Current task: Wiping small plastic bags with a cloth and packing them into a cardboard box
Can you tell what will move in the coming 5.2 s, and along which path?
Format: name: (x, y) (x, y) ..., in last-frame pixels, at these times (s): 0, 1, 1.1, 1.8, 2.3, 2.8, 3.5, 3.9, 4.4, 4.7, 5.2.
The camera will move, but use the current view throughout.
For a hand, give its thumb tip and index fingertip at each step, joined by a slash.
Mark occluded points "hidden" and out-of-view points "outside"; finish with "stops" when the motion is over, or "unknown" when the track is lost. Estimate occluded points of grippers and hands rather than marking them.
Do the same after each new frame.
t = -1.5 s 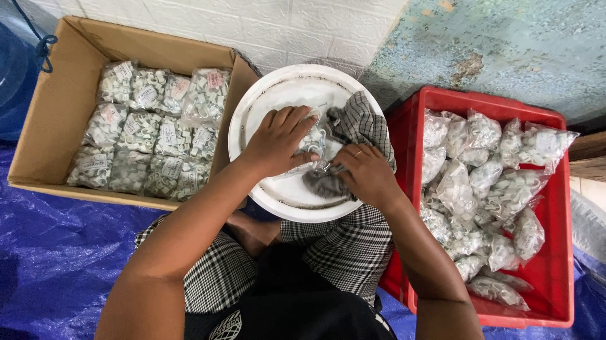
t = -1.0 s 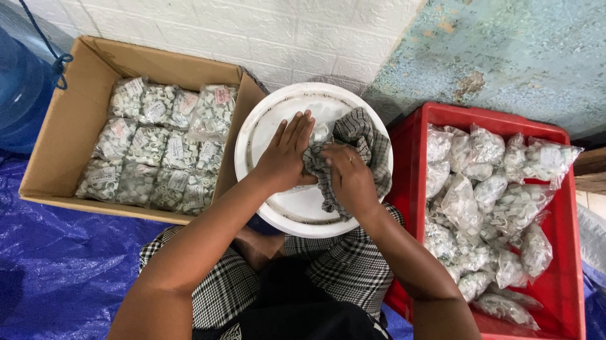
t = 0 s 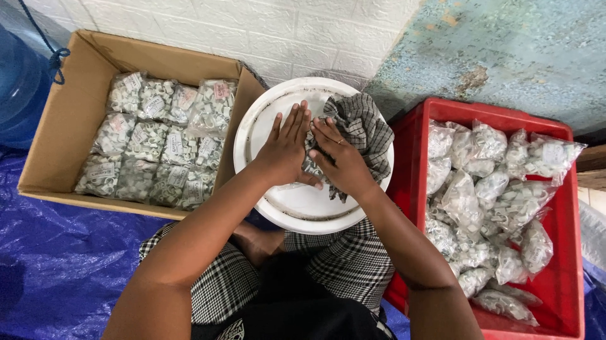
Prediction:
grey checkered cloth: (358, 137) (362, 140) (361, 136) (347, 118) (350, 133) (353, 144) (358, 140) (360, 138) (367, 143) stops
small clear bag of white clips: (311, 153) (320, 142) (317, 147) (313, 148) (310, 158) (310, 161) (312, 153) (313, 153) (314, 149) (315, 149) (311, 143)
left hand: (325, 185)/(309, 112) (321, 187)/(316, 114) (318, 189)/(317, 123) (321, 188)/(326, 137) (324, 178)/(320, 123) (319, 166)/(321, 118) (318, 185)/(323, 115) (320, 189)/(323, 114) (327, 184)/(318, 109) (324, 180)/(319, 116) (308, 178)/(311, 109)
right hand: (313, 150)/(313, 129) (320, 166)/(311, 157) (317, 152)/(309, 144) (289, 133)/(285, 110) (311, 139)/(311, 111) (311, 158)/(314, 121) (305, 164)/(315, 123) (312, 161)/(322, 118) (320, 154)/(335, 117) (327, 144)/(337, 118) (329, 148)/(341, 122)

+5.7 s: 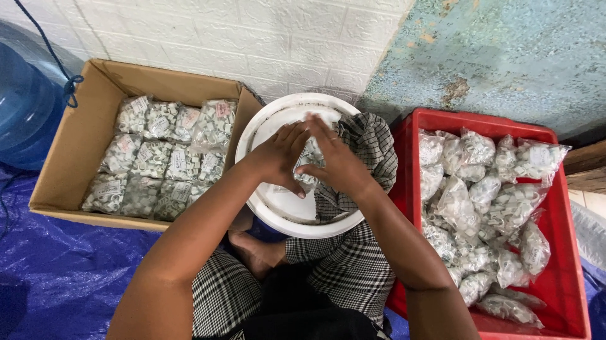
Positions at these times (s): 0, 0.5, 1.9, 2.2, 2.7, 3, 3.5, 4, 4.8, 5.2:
small clear bag of white clips: (308, 161) (303, 166) (172, 198) (174, 201) (183, 213) (186, 215) (187, 217) (171, 198) (198, 209) (198, 209)
left hand: (304, 200)/(307, 131) (293, 197)/(300, 136) (169, 228)/(166, 166) (171, 224)/(172, 168) (179, 237)/(192, 182) (178, 221)/(196, 181) (178, 220)/(192, 191) (178, 221)/(186, 170) (307, 201)/(308, 168) (304, 198)/(315, 165)
right hand: (293, 169)/(313, 114) (301, 196)/(302, 126) (181, 222)/(157, 166) (175, 220)/(158, 169) (192, 218)/(181, 180) (194, 219)/(185, 179) (207, 219)/(187, 185) (190, 217)/(178, 164) (306, 206)/(308, 169) (302, 207)/(315, 167)

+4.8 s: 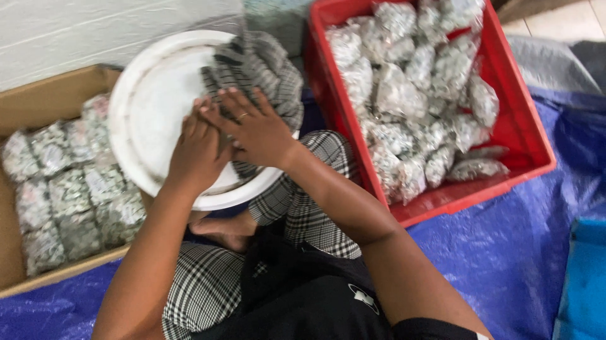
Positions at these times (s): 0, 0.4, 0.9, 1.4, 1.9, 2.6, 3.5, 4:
small clear bag of white clips: (384, 168) (384, 168) (384, 168) (384, 168) (397, 170) (385, 173) (388, 161) (392, 155)
left hand: (234, 147)/(216, 109) (227, 144)/(218, 103) (283, 120)/(287, 80) (436, 172)/(419, 140) (404, 168)/(392, 150) (385, 168)/(381, 150) (403, 158)/(393, 142) (404, 152)/(397, 136)
right hand: (237, 151)/(211, 111) (233, 155)/(215, 104) (300, 110)/(268, 102) (433, 183)/(423, 142) (426, 180)/(407, 148) (420, 187)/(395, 147) (422, 175)/(403, 134) (430, 166)/(412, 129)

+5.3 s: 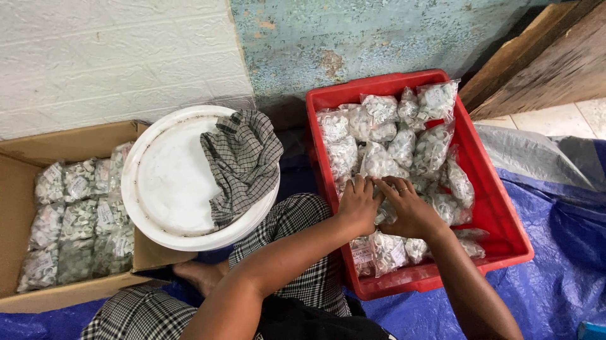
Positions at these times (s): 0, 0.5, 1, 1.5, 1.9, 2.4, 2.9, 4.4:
grey checkered cloth: (242, 162) (242, 162) (242, 162) (242, 162) (242, 162) (261, 149) (258, 149) (244, 154)
small clear bag of white clips: (383, 212) (354, 196) (269, 181) (222, 186) (215, 189) (218, 183) (220, 185) (213, 193)
left hand: (371, 216)/(380, 187) (340, 205)/(349, 168) (268, 192)/(264, 155) (228, 204)/(216, 166) (234, 223)/(208, 157) (235, 207)/(214, 154) (235, 207)/(214, 155) (230, 210)/(204, 148)
right hand: (382, 228)/(376, 180) (356, 214)/(340, 161) (275, 201)/(245, 149) (223, 200)/(191, 157) (219, 216)/(197, 158) (245, 205)/(237, 170) (275, 189)/(275, 171) (231, 183)/(212, 150)

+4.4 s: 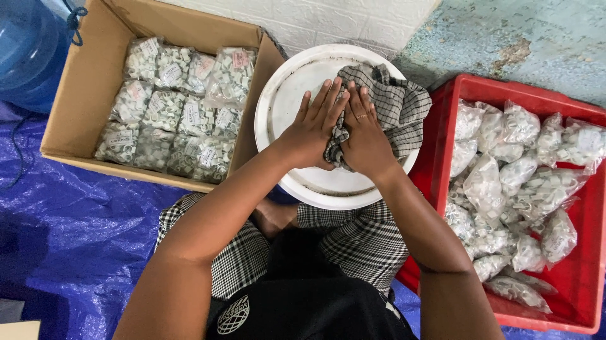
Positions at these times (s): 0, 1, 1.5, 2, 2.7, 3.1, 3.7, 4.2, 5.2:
grey checkered cloth: (381, 113) (383, 101) (382, 113) (386, 111) (383, 97) (377, 97) (383, 141) (376, 138) (388, 110)
small clear bag of white clips: (333, 142) (342, 145) (337, 145) (332, 144) (341, 144) (342, 146) (321, 143) (327, 128) (346, 151)
left hand: (332, 162)/(347, 91) (332, 162)/(350, 93) (341, 176)/(344, 89) (342, 158)/(337, 83) (336, 173)/(344, 114) (338, 172)/(344, 110) (311, 98)/(330, 83) (327, 114)/(335, 99) (345, 177)/(346, 103)
right hand: (346, 136)/(346, 95) (346, 123)/(343, 93) (329, 143)/(340, 99) (334, 134)/(337, 104) (320, 116)/(325, 96) (318, 114)/(322, 100) (334, 178)/(326, 159) (329, 174)/(311, 158) (333, 111)/(338, 103)

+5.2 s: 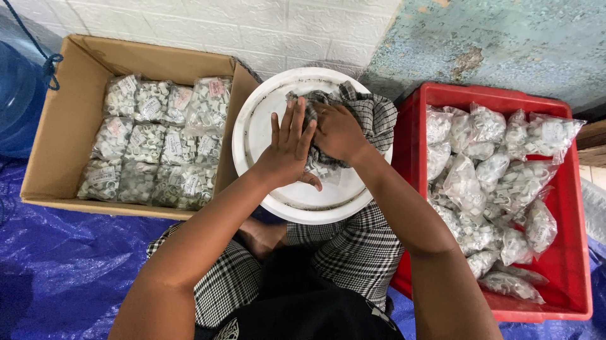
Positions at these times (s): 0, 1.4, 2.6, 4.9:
grey checkered cloth: (352, 123) (357, 133) (354, 147) (359, 144)
small clear bag of white clips: (320, 162) (318, 162) hidden (300, 157)
left hand: (322, 187)/(315, 119) (323, 193)/(313, 122) (321, 153)/(316, 120) (310, 139)/(305, 93)
right hand: (305, 127)/(311, 119) (322, 135)/(326, 114) (313, 164)/(325, 141) (318, 152)/(324, 132)

